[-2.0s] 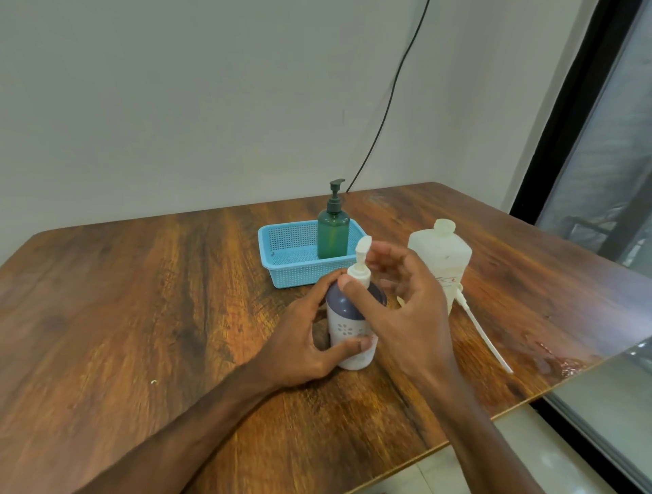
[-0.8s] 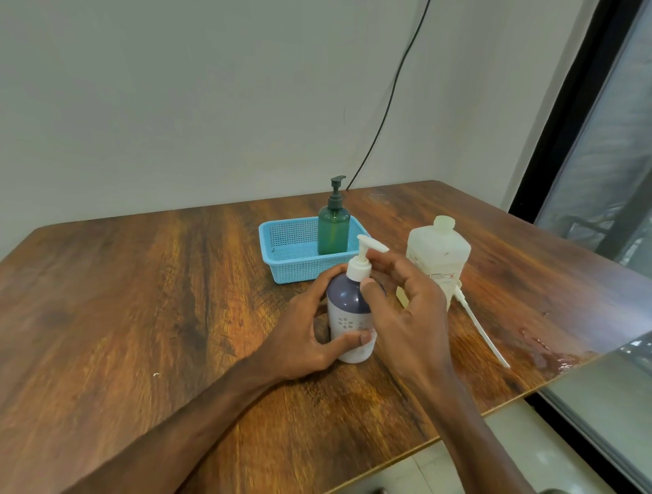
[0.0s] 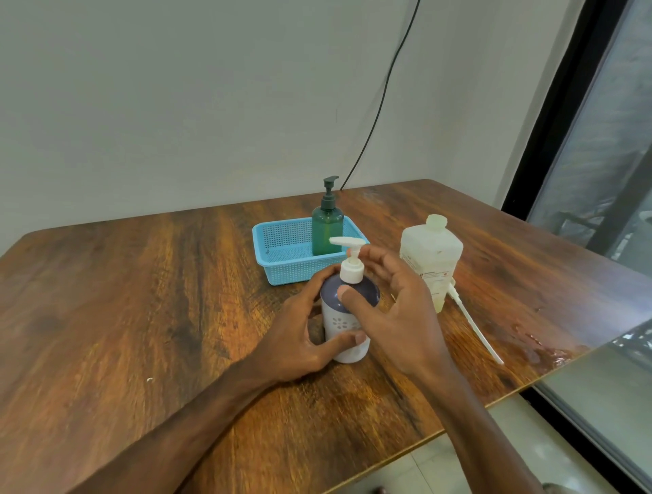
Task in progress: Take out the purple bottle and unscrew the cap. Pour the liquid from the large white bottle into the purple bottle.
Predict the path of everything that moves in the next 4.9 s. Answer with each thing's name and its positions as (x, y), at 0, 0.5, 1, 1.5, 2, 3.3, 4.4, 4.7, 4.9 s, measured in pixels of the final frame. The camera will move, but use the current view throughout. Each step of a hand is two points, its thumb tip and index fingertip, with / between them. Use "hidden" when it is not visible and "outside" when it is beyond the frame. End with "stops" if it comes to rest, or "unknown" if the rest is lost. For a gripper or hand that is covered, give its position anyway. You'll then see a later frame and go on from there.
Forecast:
white pump head with straight tube: (351, 269) (353, 268) (352, 267) (355, 257) (380, 184) (386, 322) (386, 332) stops
large white translucent bottle: (430, 260) (430, 260) (430, 260) (430, 260) (430, 260) (430, 260) (438, 265) (416, 271) (412, 272)
right hand: (340, 288)/(355, 248) (337, 277)/(359, 244) (359, 274)/(360, 245) (349, 262)/(356, 238) (382, 189)/(384, 153) (380, 314)/(384, 310) (410, 278)/(447, 231) (405, 301)/(423, 232) (406, 303)/(415, 232)

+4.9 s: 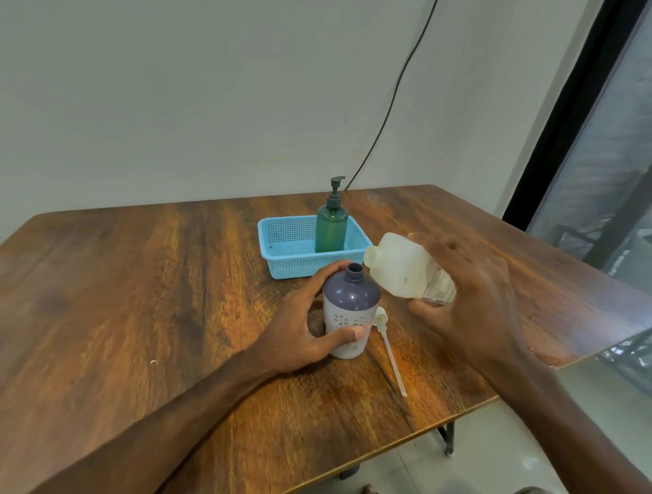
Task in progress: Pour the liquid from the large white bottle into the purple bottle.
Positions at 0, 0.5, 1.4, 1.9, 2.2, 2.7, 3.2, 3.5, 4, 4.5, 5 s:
large white translucent bottle: (415, 270) (420, 271) (434, 269) (437, 266) (441, 264) (442, 262) (443, 260) (444, 260) (447, 259) stops
right hand: (405, 302)/(418, 235) (410, 307)/(420, 234) (420, 301)/(424, 232) (426, 301)/(426, 229) (430, 300)/(427, 229) (430, 294)/(426, 226) (430, 293)/(425, 225) stops

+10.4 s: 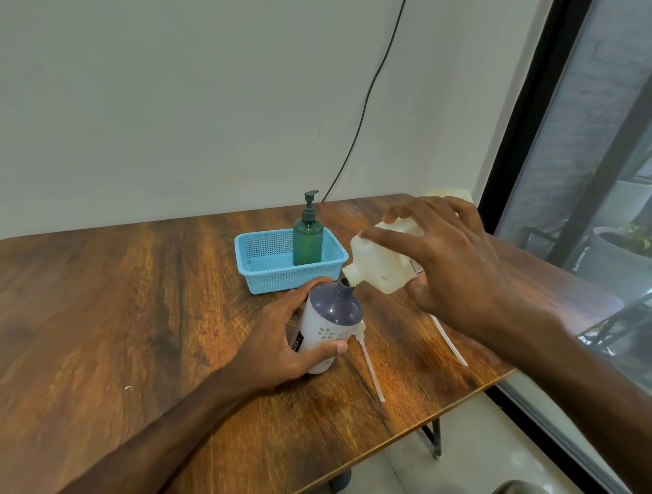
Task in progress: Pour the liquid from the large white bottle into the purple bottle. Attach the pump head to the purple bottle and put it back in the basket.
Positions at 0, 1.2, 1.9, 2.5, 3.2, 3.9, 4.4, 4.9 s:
large white translucent bottle: (407, 244) (400, 227) (391, 220) (384, 216) (383, 214) (383, 212) (387, 261) (390, 266)
left hand: (345, 341)/(331, 280) (339, 336)/(328, 279) (341, 335)/(331, 277) (339, 338)/(329, 278) (340, 338)/(334, 277) (338, 337)/(329, 279) (337, 333)/(327, 278) (330, 336)/(317, 279)
right hand: (409, 290)/(371, 230) (389, 279)/(351, 227) (386, 271)/(338, 223) (368, 257)/(314, 217) (368, 258)/(313, 221) (369, 257)/(312, 221) (378, 289)/(356, 226) (380, 270)/(411, 237)

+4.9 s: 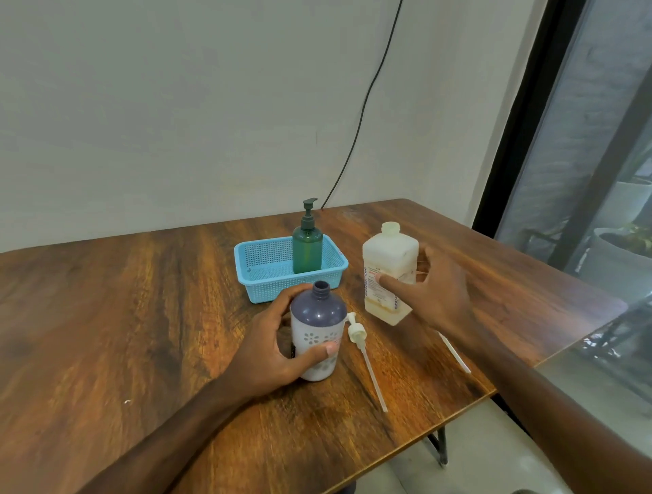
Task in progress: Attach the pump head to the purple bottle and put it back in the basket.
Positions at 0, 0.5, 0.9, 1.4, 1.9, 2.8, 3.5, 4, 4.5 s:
white pump head with straight tube: (361, 343) (361, 343) (362, 342) (354, 253) (326, 207) (320, 287) (330, 280) (326, 287) (325, 286)
left hand: (331, 347)/(317, 289) (337, 353)/(318, 287) (340, 350)/(316, 283) (338, 346)/(317, 283) (338, 347)/(317, 284) (335, 343)/(316, 283) (341, 285)/(327, 258) (348, 287)/(346, 263) (325, 291)/(311, 260)
right hand: (380, 278)/(411, 244) (386, 291)/(426, 260) (347, 329)/(347, 315) (351, 252)/(359, 233) (329, 216)/(342, 189) (322, 301)/(325, 279) (324, 316)/(334, 283) (327, 315)/(331, 285) (321, 317)/(332, 282)

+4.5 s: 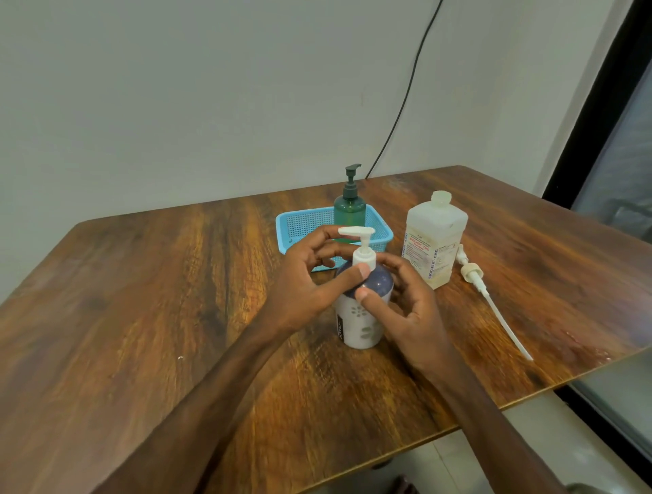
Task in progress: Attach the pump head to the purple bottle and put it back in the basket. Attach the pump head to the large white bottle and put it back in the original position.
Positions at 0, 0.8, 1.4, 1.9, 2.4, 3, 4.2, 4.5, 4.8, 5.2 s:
purple bottle with white label: (363, 306) (361, 306) (363, 304) (363, 303) (363, 302) (347, 266) (307, 224) stops
white pump head with straight tube: (364, 258) (364, 257) (364, 257) (365, 254) (364, 254) (341, 215) (305, 190) stops
cream pump head with long curved tube: (485, 293) (485, 293) (485, 293) (485, 293) (485, 293) (485, 293) (485, 293) (485, 293) (484, 293) (500, 276)
left hand: (364, 263)/(349, 229) (378, 260)/(375, 239) (382, 256)/(364, 234) (377, 261)/(376, 243) (374, 262)/(374, 246) (303, 255)/(283, 222) (292, 261)/(276, 217) (350, 262)/(340, 225) (455, 270)/(418, 205) (445, 245)/(414, 204)
right hand: (360, 291)/(372, 254) (363, 291)/(371, 255) (362, 293)/(375, 262) (362, 291)/(375, 257) (362, 291)/(376, 256) (324, 268)/(352, 215) (346, 233)/(350, 224) (483, 241)/(477, 245) (464, 260)/(474, 268) (487, 242)/(480, 245)

